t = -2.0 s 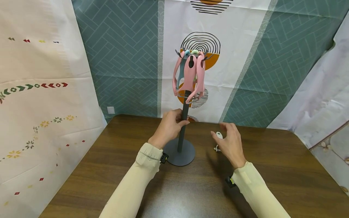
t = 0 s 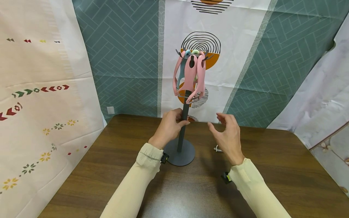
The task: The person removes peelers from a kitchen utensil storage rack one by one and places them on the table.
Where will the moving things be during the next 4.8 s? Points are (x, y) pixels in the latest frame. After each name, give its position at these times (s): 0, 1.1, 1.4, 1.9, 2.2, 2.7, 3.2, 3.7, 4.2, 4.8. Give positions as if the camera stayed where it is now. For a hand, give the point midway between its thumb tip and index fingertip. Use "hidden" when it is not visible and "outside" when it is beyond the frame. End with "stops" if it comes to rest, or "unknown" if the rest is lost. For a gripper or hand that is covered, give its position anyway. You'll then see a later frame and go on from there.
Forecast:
right hand: (211, 119) (208, 115) (208, 114) (207, 111) (208, 110) (206, 108) (204, 106) (203, 105) (201, 104) (199, 101)

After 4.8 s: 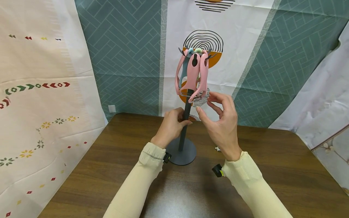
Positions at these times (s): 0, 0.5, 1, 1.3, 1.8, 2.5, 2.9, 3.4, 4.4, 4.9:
right hand: (202, 101) (200, 99) (199, 98) (197, 97) (196, 94) (194, 92) (193, 91) (193, 90) (196, 89) (197, 89)

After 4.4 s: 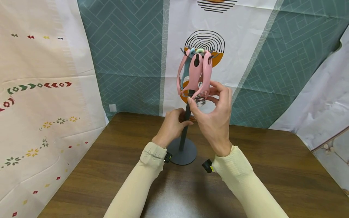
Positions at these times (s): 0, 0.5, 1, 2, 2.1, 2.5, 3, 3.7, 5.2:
pink peeler: (207, 76) (208, 75) (208, 76) (214, 74) (214, 74) (216, 74) (219, 75) (220, 80) (227, 89)
right hand: (198, 90) (199, 90) (199, 91) (204, 88) (205, 88) (206, 89) (209, 89) (210, 93) (218, 100)

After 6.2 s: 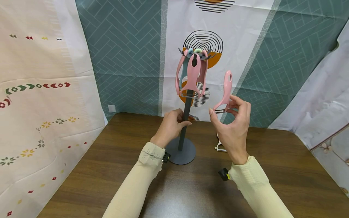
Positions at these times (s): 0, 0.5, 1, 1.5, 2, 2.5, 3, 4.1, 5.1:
pink peeler: (227, 93) (228, 95) (230, 97) (231, 99) (231, 101) (232, 103) (232, 105) (237, 109) (239, 113)
right hand: (219, 103) (220, 105) (222, 107) (223, 109) (224, 111) (224, 112) (226, 114) (231, 118) (234, 121)

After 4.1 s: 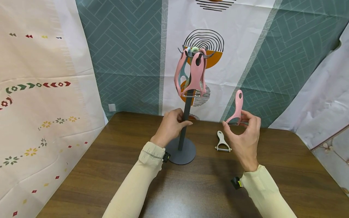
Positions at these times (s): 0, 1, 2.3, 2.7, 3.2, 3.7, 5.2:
pink peeler: (238, 108) (240, 112) (242, 116) (242, 118) (243, 120) (244, 123) (245, 128)
right hand: (232, 117) (234, 120) (237, 125) (238, 126) (239, 127) (240, 130) (241, 135)

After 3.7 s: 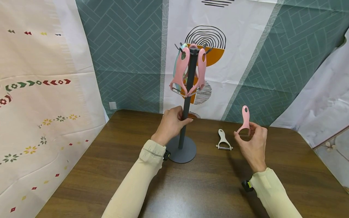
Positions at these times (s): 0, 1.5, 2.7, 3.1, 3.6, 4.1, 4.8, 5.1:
pink peeler: (245, 122) (246, 127) (245, 130) (245, 131) (244, 133) (242, 134) (241, 136) (239, 138)
right hand: (241, 129) (243, 134) (243, 137) (243, 138) (242, 139) (240, 141) stops

